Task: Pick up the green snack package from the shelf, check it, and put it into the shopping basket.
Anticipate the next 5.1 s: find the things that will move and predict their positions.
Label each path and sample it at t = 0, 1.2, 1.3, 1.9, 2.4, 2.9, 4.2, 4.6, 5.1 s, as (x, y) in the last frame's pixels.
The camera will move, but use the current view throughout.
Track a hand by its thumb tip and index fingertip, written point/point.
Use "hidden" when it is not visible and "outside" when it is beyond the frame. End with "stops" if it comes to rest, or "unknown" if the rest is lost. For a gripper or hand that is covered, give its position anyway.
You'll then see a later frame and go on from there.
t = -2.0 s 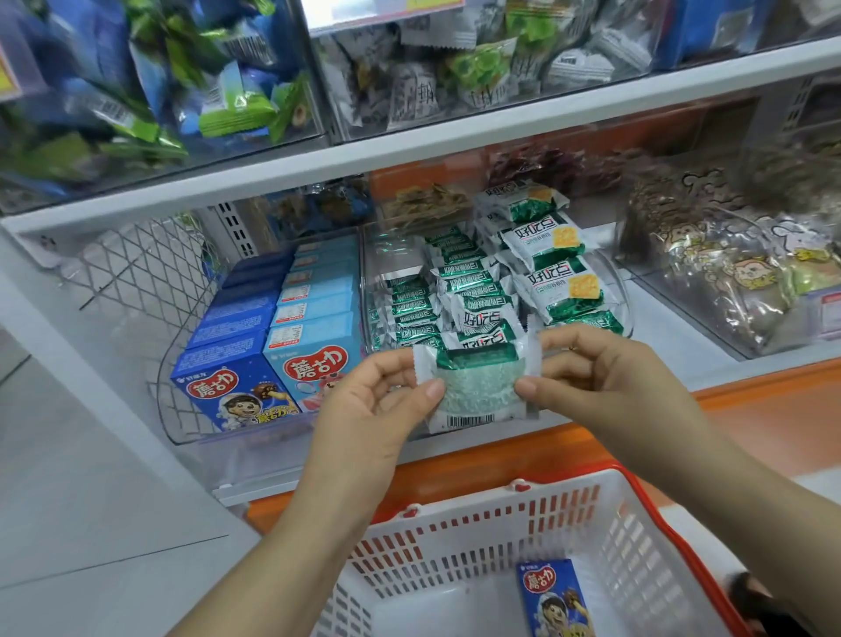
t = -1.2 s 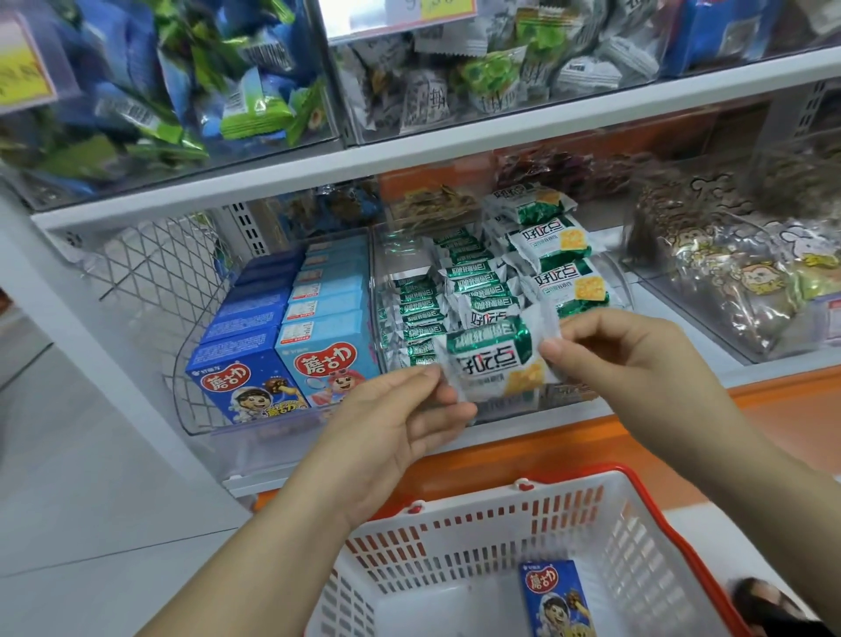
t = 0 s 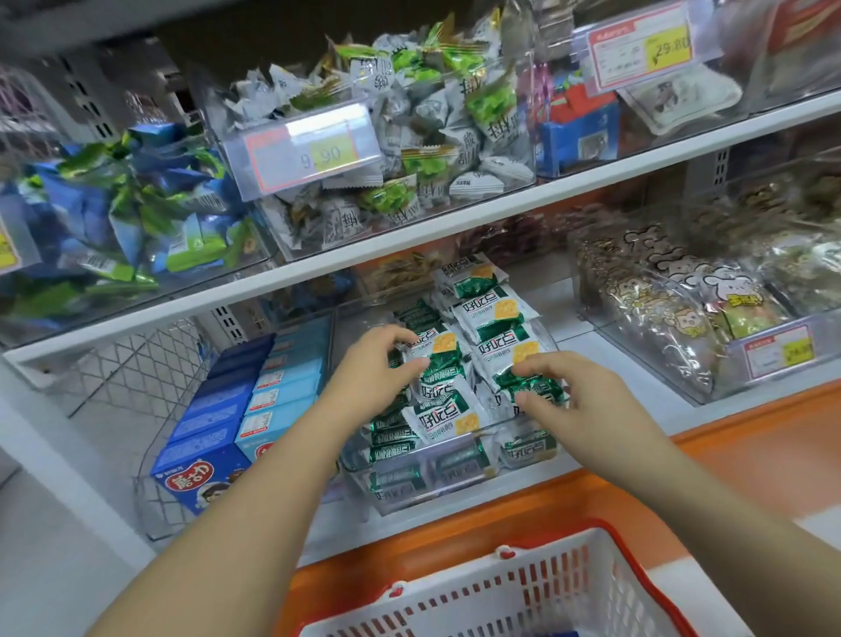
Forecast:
green and white cracker packet: (445, 416) (445, 416) (445, 416) (429, 423) (361, 434) (370, 497) (364, 486) (394, 485) (385, 481)
left hand: (430, 358)/(422, 342) (426, 466)/(418, 463) (425, 463)/(417, 462) (415, 464)/(409, 453) (344, 393)/(346, 389) (349, 456)/(354, 453) (344, 465)/(348, 467) (382, 504)/(393, 462) (351, 489)/(380, 457)
right hand: (516, 387)/(508, 365) (467, 472)/(445, 429) (466, 473)/(445, 429) (449, 473)/(424, 409) (445, 469)/(434, 393) (374, 532)/(396, 487) (406, 448)/(411, 468) (439, 425)/(429, 452) (437, 432)/(435, 432)

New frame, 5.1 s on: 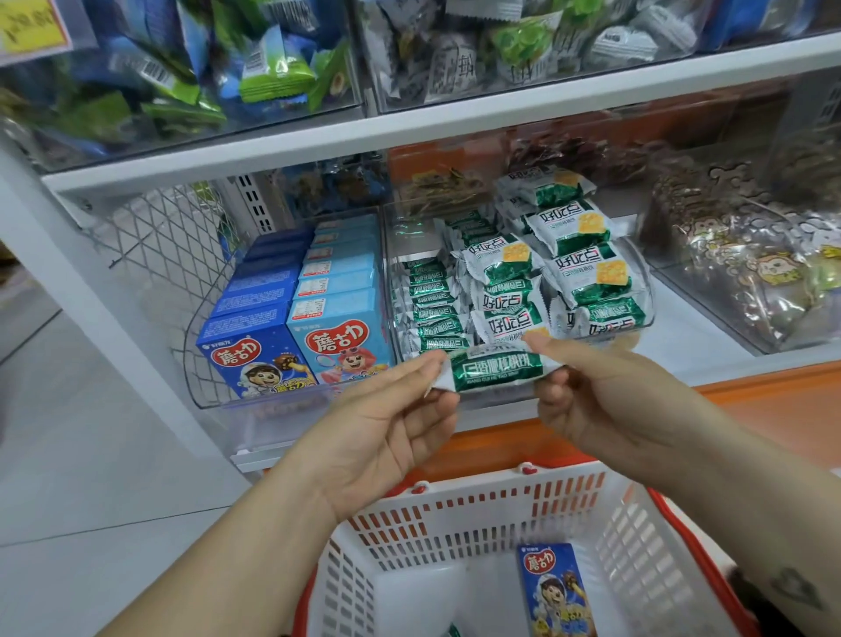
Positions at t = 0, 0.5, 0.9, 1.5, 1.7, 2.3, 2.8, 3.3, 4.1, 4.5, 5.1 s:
green and white cracker packet: (495, 366) (483, 352) (473, 368) (474, 274) (468, 246) (429, 237) stops
green and white cracker packet: hidden hidden hidden (433, 360) (433, 360) (429, 356) (438, 345) (368, 325) (330, 284) (372, 303) (377, 304)
left hand: (442, 374)/(463, 351) (424, 369)/(439, 364) (453, 385)/(437, 322) (386, 320)/(397, 297) (357, 334)/(368, 314) (357, 343)/(365, 322) (359, 339)/(367, 319) (394, 322)/(395, 297) (317, 301)/(307, 301) (329, 296)/(341, 303) (344, 322)/(352, 311)
right hand: (526, 333)/(520, 334) (531, 347)/(525, 355) (517, 371)/(520, 320) (521, 294)/(502, 263) (518, 264)/(493, 241) (419, 349)/(417, 344) (418, 332)/(424, 332) (390, 302)/(378, 301) (385, 280)/(393, 290) (414, 257)/(429, 281) (426, 275)/(435, 294)

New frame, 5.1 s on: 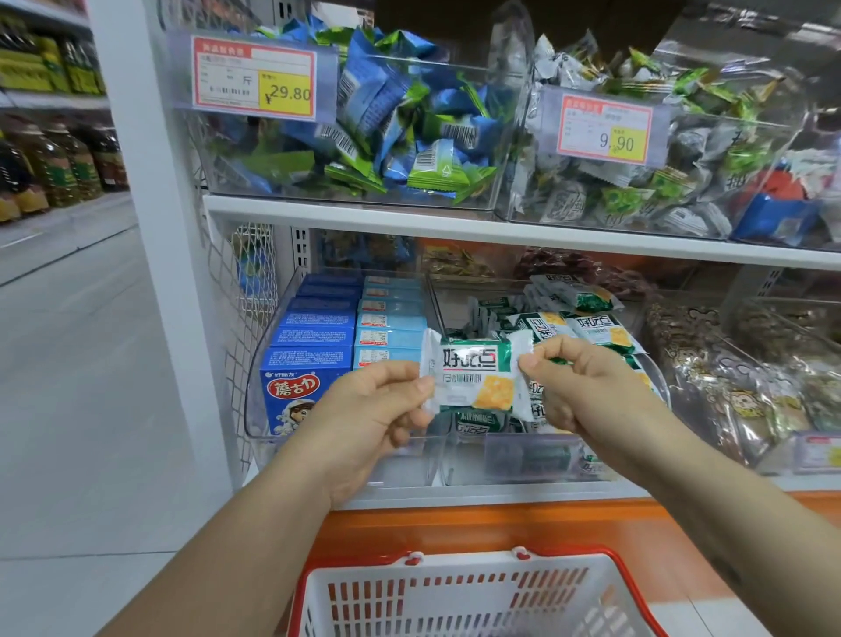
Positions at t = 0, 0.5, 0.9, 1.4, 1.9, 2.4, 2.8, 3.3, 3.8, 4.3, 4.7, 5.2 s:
green and white cracker packet: (477, 374) (472, 381) (491, 388) (489, 388) (491, 386) (494, 417) (482, 437) hidden hidden hidden hidden hidden
green and white cracker packet: hidden hidden hidden hidden hidden hidden hidden hidden (472, 409) (497, 369) (472, 379) (482, 374)
left hand: (434, 383)/(436, 372) (447, 380)/(428, 340) (470, 396)/(486, 360) (450, 363)/(471, 382) (451, 385)/(457, 354) (437, 398)/(447, 377) (431, 399)/(445, 381) (434, 406)/(447, 390) (430, 401)/(442, 385) (442, 397)/(458, 367) (458, 373)/(458, 355) (451, 371)/(458, 351)
right hand: (517, 357)/(526, 376) (510, 376)/(507, 349) (521, 370)/(518, 369) (488, 400)/(483, 364) (497, 393)/(488, 362) (505, 419)/(493, 392) (462, 461)/(460, 428) (490, 505)/(459, 423) (463, 410)/(482, 410) (519, 358)/(518, 359) (489, 377)/(493, 359) (491, 395)/(481, 360)

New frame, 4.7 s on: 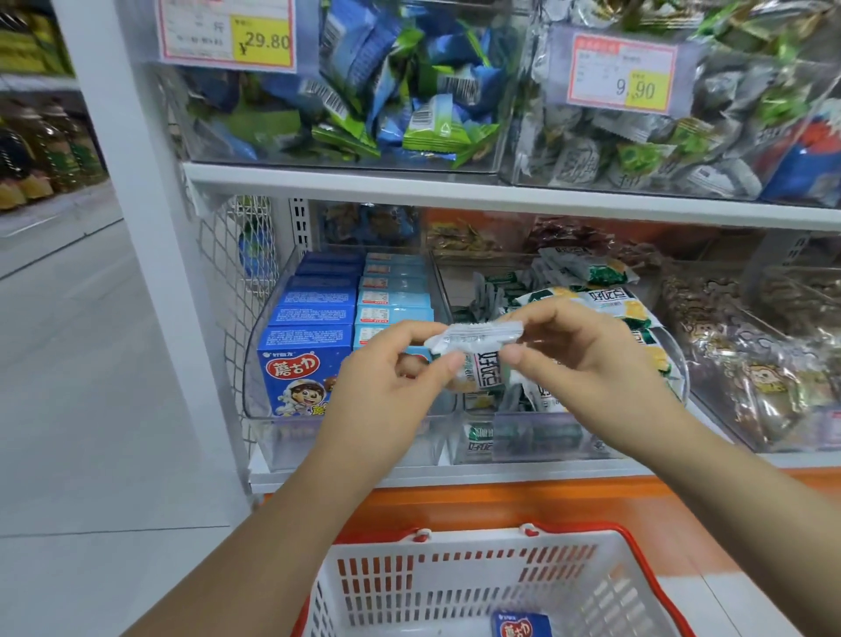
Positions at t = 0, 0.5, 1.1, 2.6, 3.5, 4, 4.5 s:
green and white cracker packet: (476, 355) (485, 350) (484, 332) (479, 370) (465, 353) (514, 341) hidden
left hand: (460, 349)/(460, 330) (453, 347)/(458, 325) (432, 342)/(437, 329) (446, 353)/(444, 347) (436, 345)/(438, 347) (443, 371)/(457, 350) (455, 394)/(470, 370)
right hand: (493, 353)/(498, 333) (496, 372)/(485, 335) (531, 328)/(533, 334) (513, 359)/(518, 370) (481, 390)/(477, 345) (518, 352)/(529, 334) (483, 392)/(471, 370)

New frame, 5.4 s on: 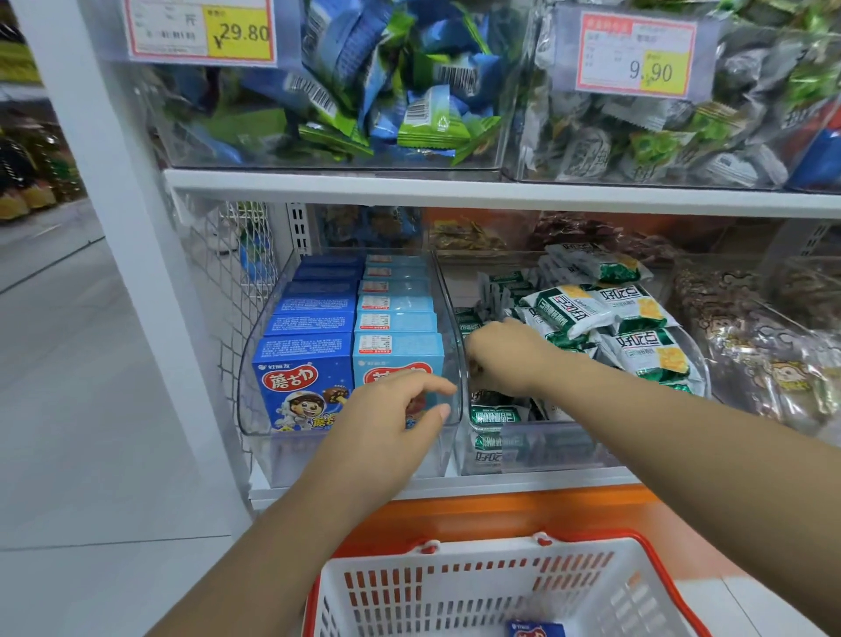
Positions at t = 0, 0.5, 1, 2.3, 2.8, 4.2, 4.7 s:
green and white cracker packet: (484, 378) (498, 356) (478, 371) (505, 371) (496, 372) (523, 390) (508, 356)
left hand: (446, 400)/(463, 381) (462, 385)/(471, 340) (457, 377)/(463, 354) (461, 381)/(469, 376) (446, 365)/(449, 357) (492, 388)/(493, 373) (456, 369)/(475, 350)
right hand: (466, 374)/(477, 376) (500, 348)/(500, 343) (487, 400)/(477, 328) (528, 340)/(538, 351) (541, 334)/(548, 357) (532, 376)/(535, 321) (512, 367)/(508, 340)

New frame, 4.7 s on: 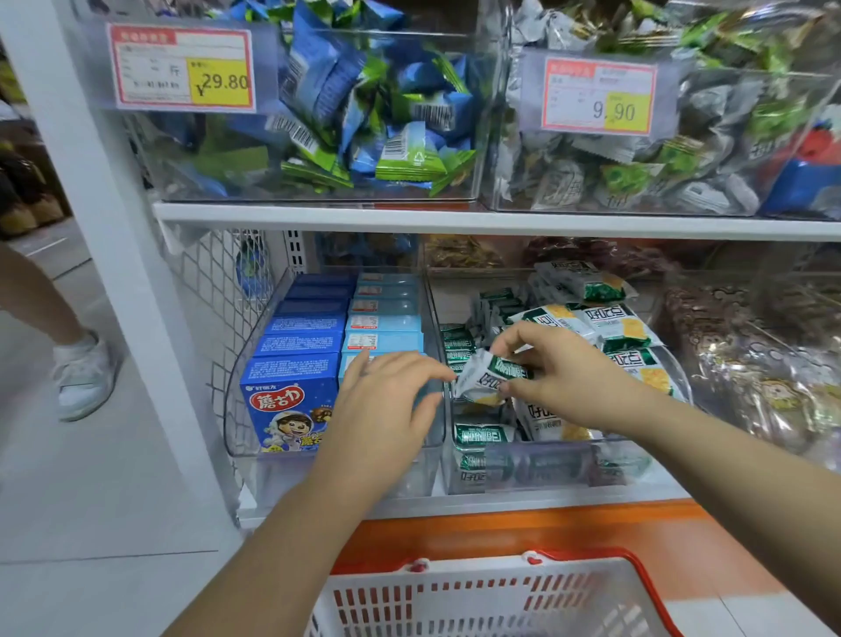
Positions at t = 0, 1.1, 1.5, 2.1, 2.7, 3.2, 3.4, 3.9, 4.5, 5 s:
green and white cracker packet: hidden hidden (464, 380) (475, 343) (489, 367) (465, 358) (479, 358) (478, 364) (478, 358) (458, 363)
left hand: (438, 390)/(456, 372) (431, 387)/(452, 380) (430, 386)/(452, 380) (454, 379)/(457, 337) (445, 378)/(439, 374) (421, 366)/(408, 368) (437, 345)/(427, 357) (437, 378)/(439, 366) (415, 354)/(429, 356) (431, 364)/(420, 319)
right hand: (494, 388)/(489, 361) (458, 374)/(454, 365) (455, 391)/(461, 376) (491, 343)/(479, 323) (513, 393)/(506, 353) (525, 358)/(523, 366) (523, 316)/(530, 342) (502, 342)/(502, 348) (514, 318)/(516, 349) (493, 355)/(495, 346)

